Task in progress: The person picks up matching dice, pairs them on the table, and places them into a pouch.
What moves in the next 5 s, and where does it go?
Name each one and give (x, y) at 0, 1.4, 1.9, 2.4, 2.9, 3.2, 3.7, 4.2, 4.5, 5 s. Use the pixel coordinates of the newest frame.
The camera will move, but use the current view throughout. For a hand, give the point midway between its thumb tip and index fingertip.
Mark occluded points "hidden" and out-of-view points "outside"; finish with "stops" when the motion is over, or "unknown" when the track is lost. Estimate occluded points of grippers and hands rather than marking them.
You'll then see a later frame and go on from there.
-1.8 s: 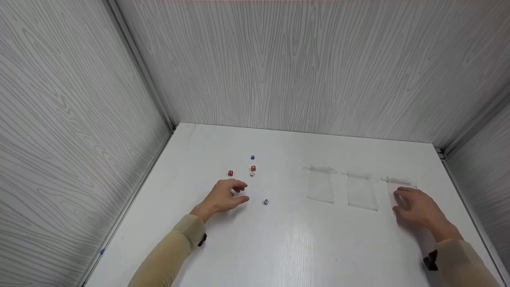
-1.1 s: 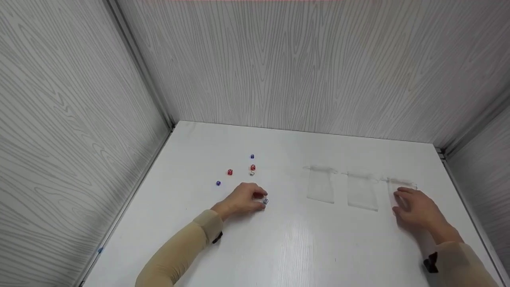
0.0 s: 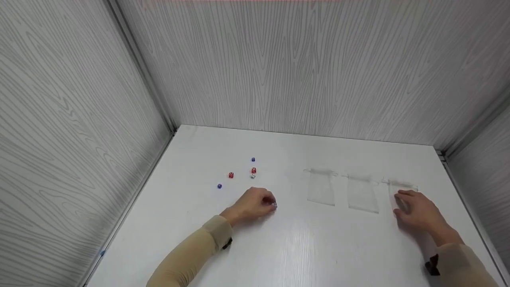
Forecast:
gray die: (274, 205) (325, 219) stops
white die: (253, 176) (253, 176) (253, 176) (253, 176) (253, 176) (253, 176) (252, 176) (252, 175) (252, 175) (265, 179)
left hand: (273, 202) (322, 216) (322, 217) (312, 203) (285, 182) (263, 171) (250, 172) (250, 172) (249, 173) (263, 175)

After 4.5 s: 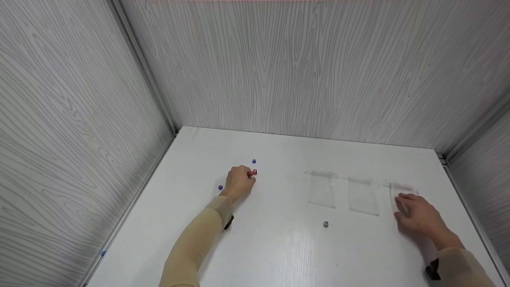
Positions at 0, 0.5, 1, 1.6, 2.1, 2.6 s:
white die: (253, 177) (266, 181) (289, 192) (309, 210) (318, 220) (321, 222)
left hand: (250, 174) (264, 177) (287, 189) (307, 207) (316, 217) (317, 219)

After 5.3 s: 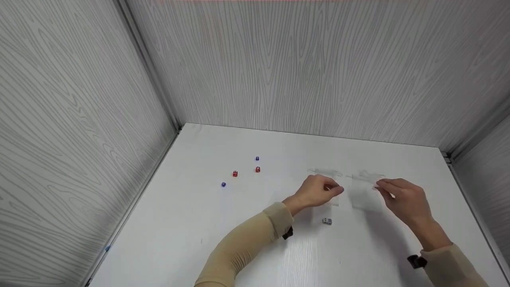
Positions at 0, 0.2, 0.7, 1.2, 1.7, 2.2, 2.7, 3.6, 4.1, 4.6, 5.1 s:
sheer white drawstring pouch: (371, 183) (361, 184) (351, 186) (349, 188) (347, 188) (344, 188) (344, 186) (342, 187) stops
left hand: (338, 185) (341, 182) (341, 179) (340, 179) (339, 173) (334, 172) (330, 170) (333, 177) (332, 185) (328, 177) (326, 175)
right hand: (374, 182) (364, 184) (350, 188) (342, 193) (350, 187) (359, 177) (358, 177) (353, 178) stops

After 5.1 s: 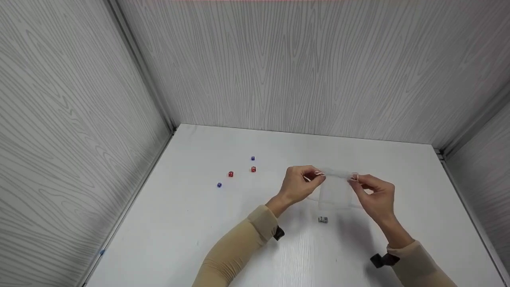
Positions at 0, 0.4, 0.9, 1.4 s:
right hand: (346, 176) (346, 178) (338, 178) (336, 178)

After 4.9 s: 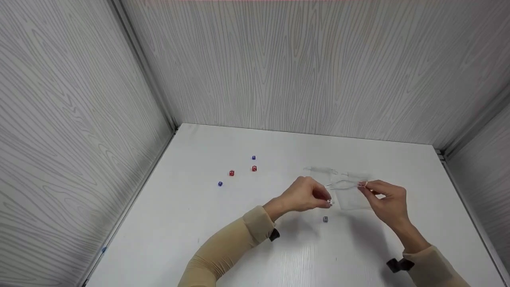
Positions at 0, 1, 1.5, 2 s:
white die: (330, 202) (336, 198) (343, 209) (348, 211)
left hand: (327, 200) (336, 176) (332, 178) (323, 184)

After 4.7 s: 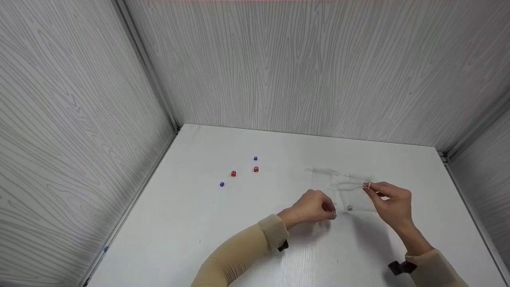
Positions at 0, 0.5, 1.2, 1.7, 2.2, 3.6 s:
gray die: (334, 214) (339, 207) (340, 184) (340, 205) (342, 208) (318, 194)
white die: (350, 207) (350, 208) (347, 211) (344, 210) (344, 211) (318, 197)
sheer white drawstring pouch: (353, 197) (353, 197) (351, 199) (349, 199) (348, 198) (334, 190)
left hand: (331, 211) (337, 205) (338, 182) (337, 182) (331, 179) (322, 176)
right hand: (361, 183) (361, 183) (357, 186) (354, 187) (354, 186) (351, 175)

